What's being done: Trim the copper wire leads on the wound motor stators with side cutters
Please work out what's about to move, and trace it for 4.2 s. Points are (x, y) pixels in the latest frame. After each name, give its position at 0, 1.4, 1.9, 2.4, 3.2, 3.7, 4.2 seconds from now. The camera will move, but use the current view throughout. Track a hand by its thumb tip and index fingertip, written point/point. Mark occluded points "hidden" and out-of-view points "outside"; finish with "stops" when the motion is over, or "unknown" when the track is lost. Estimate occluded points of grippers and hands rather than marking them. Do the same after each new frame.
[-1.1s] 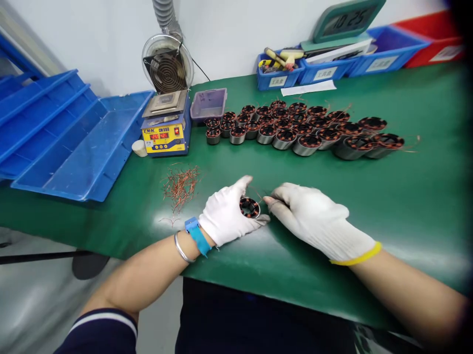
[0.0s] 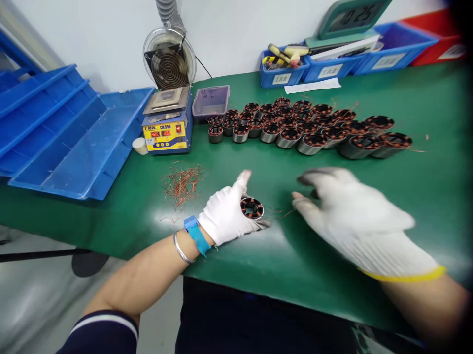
copper-wound motor stator: (251, 208) (264, 217) (264, 217) (270, 213) (266, 219) (281, 227) (263, 226)
left hand: (269, 225)/(246, 170) (265, 219)/(266, 217) (262, 232)/(270, 214) (270, 202)/(261, 207) (254, 183)/(259, 216) (264, 197)/(253, 215) unknown
right hand: (289, 199)/(294, 190) (287, 206)/(275, 187) (264, 221)/(275, 228) (277, 215)/(283, 228) (284, 222)/(292, 238) (301, 225)/(299, 238) (279, 229)/(283, 241)

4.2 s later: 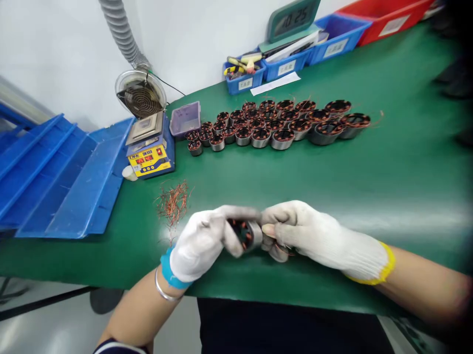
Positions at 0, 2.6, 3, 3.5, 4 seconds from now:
copper-wound motor stator: (244, 235) (232, 212) (233, 213) (222, 223) (243, 209)
green-handled side cutters: hidden (296, 268) (283, 256) (276, 232) (297, 265)
right hand: (256, 236)/(267, 245) (286, 263)/(261, 242) (263, 255)/(252, 225) (279, 239)/(268, 216) (238, 217)/(236, 191)

